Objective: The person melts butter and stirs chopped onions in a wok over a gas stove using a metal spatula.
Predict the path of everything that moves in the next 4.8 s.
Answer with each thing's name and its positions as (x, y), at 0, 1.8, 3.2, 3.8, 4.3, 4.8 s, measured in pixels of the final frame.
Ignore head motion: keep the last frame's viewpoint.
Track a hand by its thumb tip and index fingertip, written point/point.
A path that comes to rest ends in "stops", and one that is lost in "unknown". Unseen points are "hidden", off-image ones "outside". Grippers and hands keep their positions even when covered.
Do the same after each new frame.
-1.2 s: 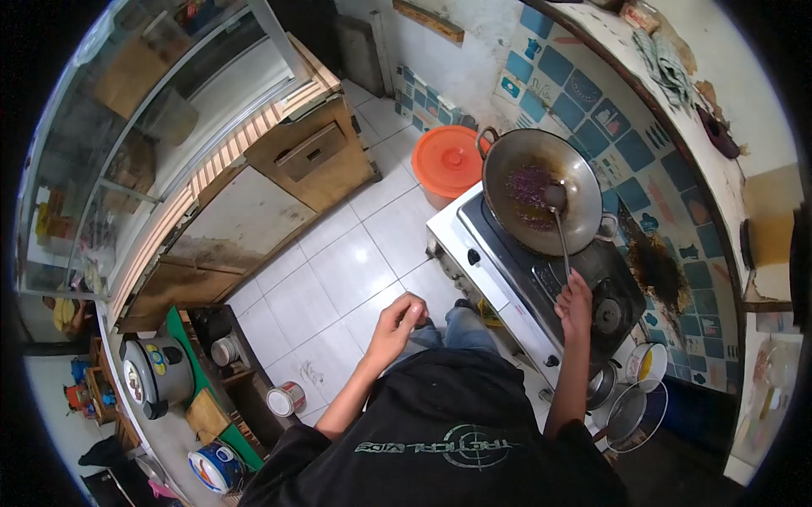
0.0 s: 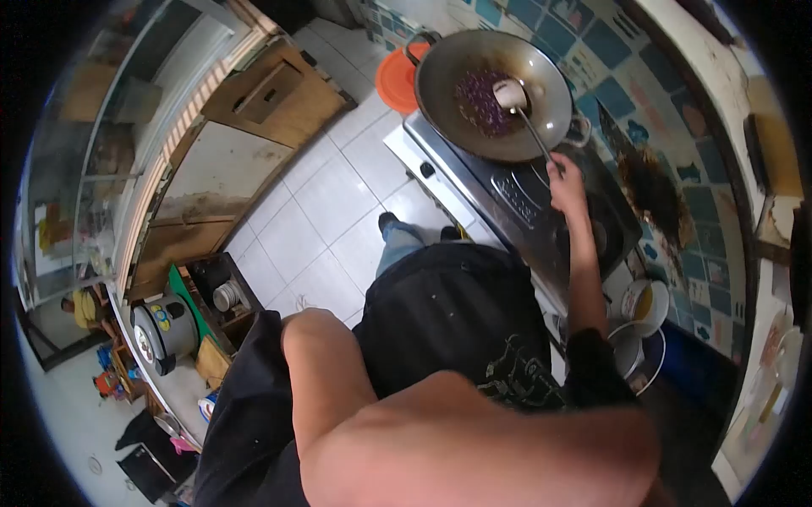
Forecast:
metal spatula: (530, 128) (504, 122) (515, 116) (546, 112) (520, 120) (514, 120)
left hand: outside outside (415, 196)/(423, 197) (426, 195)/(434, 198) stops
right hand: (547, 162)/(548, 155) (530, 158)/(530, 150) (538, 152)/(536, 136) (561, 153)/(561, 139) (540, 150)/(538, 142) (549, 155)/(529, 148)

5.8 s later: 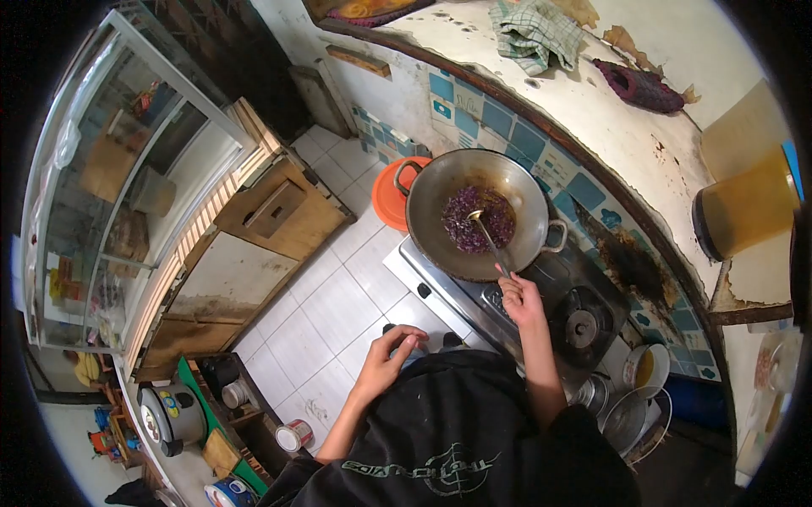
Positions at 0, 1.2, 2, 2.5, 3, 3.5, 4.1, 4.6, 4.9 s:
metal spatula: (490, 242) (498, 245) (525, 236) (488, 258) (470, 263) (468, 257) (485, 237) (486, 245) (476, 244)
right hand: (513, 271)/(497, 263) (514, 279)/(517, 266) (529, 275)/(535, 260) (502, 289)/(502, 279) (489, 301)/(487, 288) (492, 307)/(493, 291) (501, 284)/(503, 269) stops

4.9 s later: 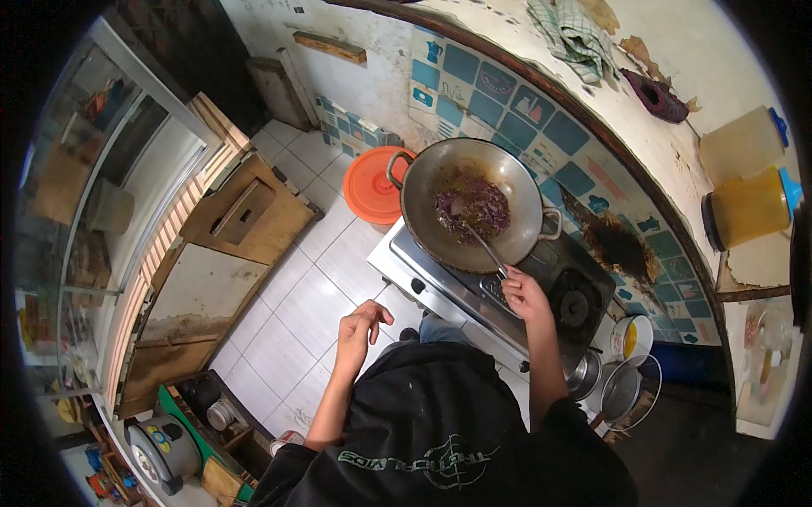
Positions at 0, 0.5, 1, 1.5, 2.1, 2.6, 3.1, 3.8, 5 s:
metal spatula: (478, 237) (499, 235) (504, 221) (504, 234) (483, 243) (523, 230) (507, 232) (483, 243) (484, 253)
left hand: (372, 307)/(373, 341) (373, 308)/(377, 341) (371, 310)/(375, 342) (372, 308)/(373, 342) outside outside outside outside (395, 349)/(395, 351)
right hand: (509, 271)/(502, 261) (521, 266)/(516, 256) (529, 271)/(527, 251) (519, 269)/(519, 258) (508, 279)/(504, 266) (538, 271)/(537, 256) (524, 263)/(522, 253) (510, 282)/(506, 267) (504, 285)/(501, 274)

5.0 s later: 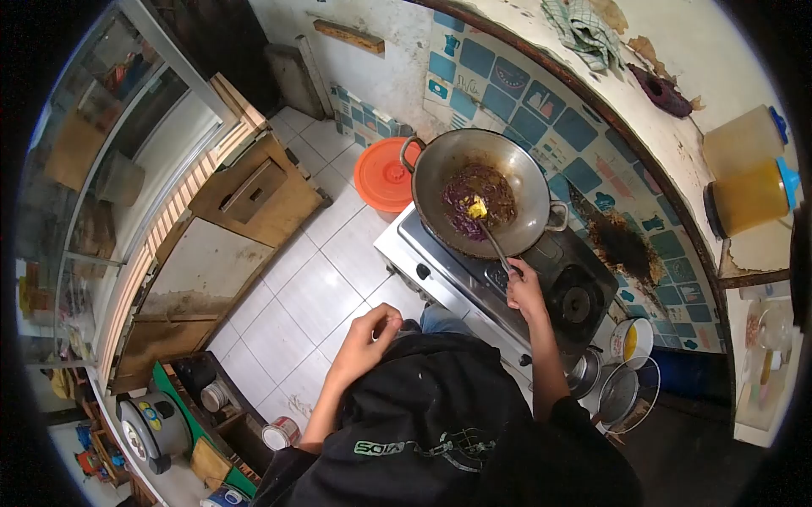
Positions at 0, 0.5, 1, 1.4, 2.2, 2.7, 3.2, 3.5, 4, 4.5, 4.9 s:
metal spatula: (491, 238) (480, 232) (487, 243) (496, 228) (529, 224) (533, 224) (521, 226) (529, 218) (548, 215) (517, 233) (497, 222)
left hand: (400, 321)/(399, 324) (383, 308)/(385, 318) (390, 309)/(392, 320) (390, 311)/(391, 323) (429, 310)/(417, 311) (445, 305)/(437, 305) (471, 302)/(462, 303) (449, 298)/(442, 301) (440, 294)/(431, 299) (444, 302)/(435, 307) (440, 301)/(432, 306)
right hand: (510, 270)/(507, 260) (506, 279)/(503, 261) (516, 277)/(512, 263) (519, 255)/(517, 247) (538, 270)/(537, 255) (535, 250)/(532, 254) (526, 240)/(521, 242) (525, 251)/(523, 254) (544, 241)/(540, 243) (523, 247)/(517, 265) (505, 253)/(503, 266)

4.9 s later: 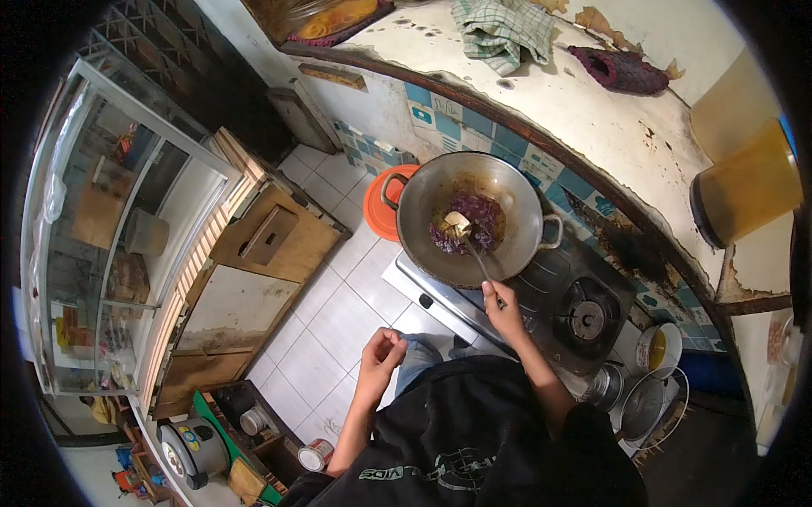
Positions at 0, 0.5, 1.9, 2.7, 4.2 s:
metal spatula: (475, 252) (482, 246) (524, 223) (476, 257) (478, 254)
right hand: (483, 284)/(485, 296) (487, 287)/(489, 291) (523, 257)/(525, 261) (484, 295)/(485, 299) (488, 287)/(487, 296)

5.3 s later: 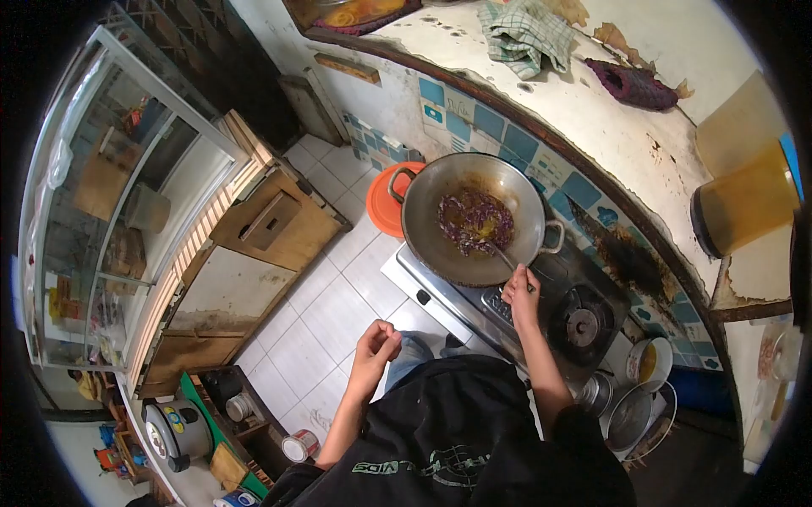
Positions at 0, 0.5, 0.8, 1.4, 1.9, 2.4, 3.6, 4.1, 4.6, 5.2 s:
metal spatula: (504, 256) (525, 240) (501, 251) (471, 252) (524, 234) (506, 247) (477, 271) (493, 274) (506, 267) (506, 254)
right hand: (520, 263)/(516, 282) (520, 266)/(521, 272) (508, 274)/(502, 286) (477, 295)/(478, 296) (519, 278)/(519, 278) (514, 279)/(509, 284) (487, 321)/(486, 319) (508, 323)/(509, 325) (514, 311)/(514, 310) (515, 276)/(509, 280)

